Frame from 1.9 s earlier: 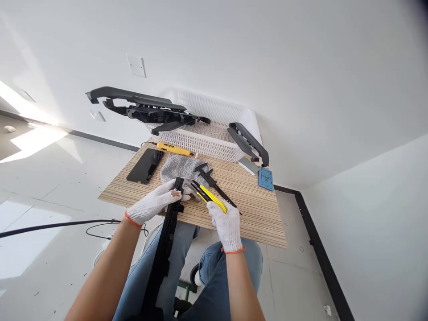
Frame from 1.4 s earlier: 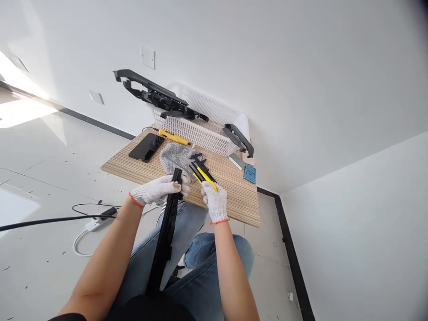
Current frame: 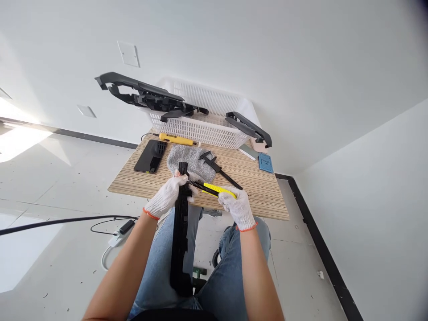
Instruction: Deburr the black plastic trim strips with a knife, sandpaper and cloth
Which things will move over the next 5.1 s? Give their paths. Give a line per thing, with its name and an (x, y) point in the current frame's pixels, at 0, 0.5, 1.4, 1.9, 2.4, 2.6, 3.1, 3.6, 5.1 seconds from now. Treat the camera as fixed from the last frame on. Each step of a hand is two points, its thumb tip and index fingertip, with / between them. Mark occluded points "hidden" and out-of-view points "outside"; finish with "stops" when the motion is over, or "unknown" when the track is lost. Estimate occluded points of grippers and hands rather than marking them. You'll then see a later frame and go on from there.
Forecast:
black plastic trim strip: (181, 227) (174, 229) (170, 215) (182, 199) (188, 207) (186, 207) (181, 211) (180, 189) (183, 174)
yellow utility knife: (215, 189) (216, 188) (223, 165) (226, 154) (236, 167) (240, 168) (244, 170) (250, 170) (250, 170)
left hand: (190, 176)/(194, 181) (183, 165)/(199, 179) (179, 159)/(188, 171) (179, 161)/(185, 167) (190, 169)/(193, 173) (189, 167)/(192, 169) (177, 158)/(186, 164) (143, 138)/(150, 148) (196, 182)/(191, 185)

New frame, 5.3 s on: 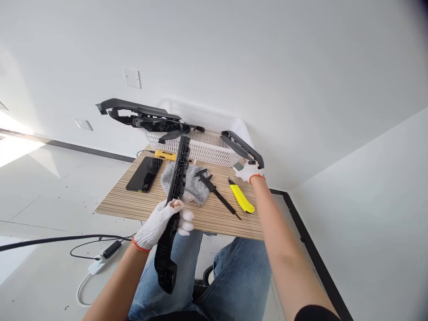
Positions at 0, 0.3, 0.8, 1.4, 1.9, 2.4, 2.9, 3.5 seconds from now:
black plastic trim strip: (174, 203) (177, 210) (176, 225) (185, 238) (183, 241) stops
grey and white sanding block: (239, 167) (240, 183) (220, 182) (196, 195) (189, 191) (190, 193) (190, 182) (189, 191)
left hand: (187, 203)/(186, 203) (192, 209)/(193, 200) (193, 200)/(192, 215) (207, 217)/(200, 217) (209, 216)/(198, 217) (209, 216)/(199, 215) (206, 215)/(197, 214) (204, 213)/(194, 216)
right hand: (235, 172)/(240, 168) (245, 183)/(248, 180) (204, 191)/(216, 174) (189, 181)/(205, 192) (191, 169)/(202, 185) (201, 175)/(202, 180) (199, 169)/(198, 172) (194, 174)/(198, 182)

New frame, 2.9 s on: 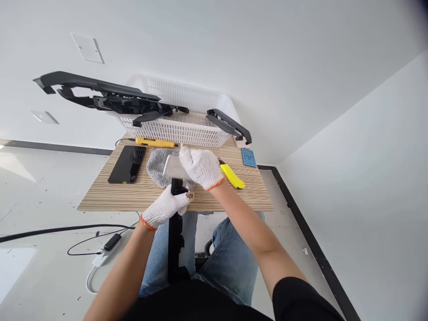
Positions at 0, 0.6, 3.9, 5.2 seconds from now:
grey and white sanding block: (177, 167) (178, 177) (197, 156) (189, 169)
left hand: (197, 196)/(188, 197) (195, 196)/(185, 199) (189, 192)/(185, 187) (193, 188)/(188, 188)
right hand: (184, 152)/(185, 156) (179, 158)/(185, 166) (199, 157)/(208, 151) (194, 174)/(196, 160)

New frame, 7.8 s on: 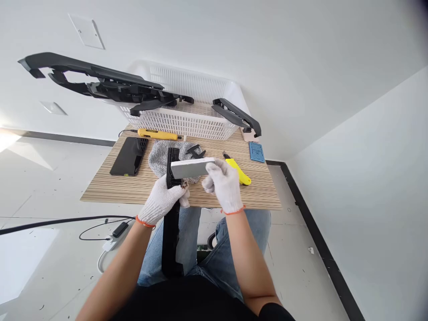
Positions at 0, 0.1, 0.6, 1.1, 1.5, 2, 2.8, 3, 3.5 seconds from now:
grey and white sanding block: (193, 169) (168, 168) (206, 159) (177, 166) (210, 148) (192, 155) (194, 154) (201, 148) (209, 134)
right hand: (205, 161)/(202, 162) (183, 161)/(184, 166) (214, 155)/(215, 165) (185, 166)/(198, 171) (212, 150)/(219, 160) (204, 150)/(213, 158) (201, 151)/(212, 157) (207, 149)/(217, 156) (205, 154)/(214, 140)

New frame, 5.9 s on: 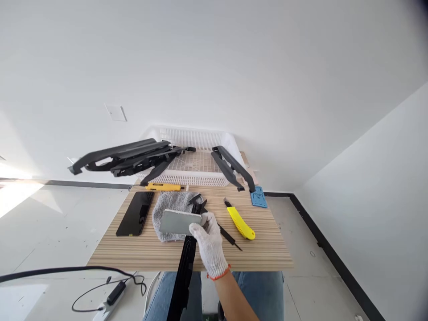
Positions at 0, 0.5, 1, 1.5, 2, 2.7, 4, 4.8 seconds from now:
black plastic trim strip: (185, 267) (184, 240) (184, 212) (183, 185) (183, 187) (184, 190) (183, 239) (186, 235)
grey and white sanding block: (181, 223) (172, 202) (175, 178) (175, 126) (207, 146) (209, 144) (183, 174) (185, 166)
right hand: (191, 225)/(203, 227) (183, 206)/(194, 209) (192, 177)/(198, 182) (183, 141)/(184, 116) (222, 138)/(211, 147) (218, 138)/(222, 142) (188, 169)/(190, 168) (194, 157)/(191, 158)

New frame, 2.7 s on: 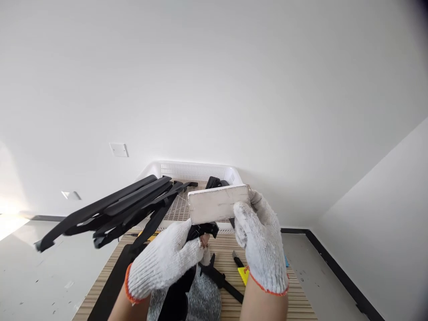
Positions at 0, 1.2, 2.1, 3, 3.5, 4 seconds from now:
black plastic trim strip: (186, 272) outside outside outside outside outside
grey and white sanding block: (219, 204) (186, 231) (188, 217) (194, 227) stops
left hand: (209, 237)/(203, 251) (195, 273)/(192, 277) (199, 280)/(199, 290) (198, 282)/(195, 283) stops
right hand: (230, 201)/(233, 200) (192, 225)/(194, 223) (198, 205)/(195, 207) (199, 210)/(194, 214) (196, 214)/(189, 219) (196, 213)/(188, 218)

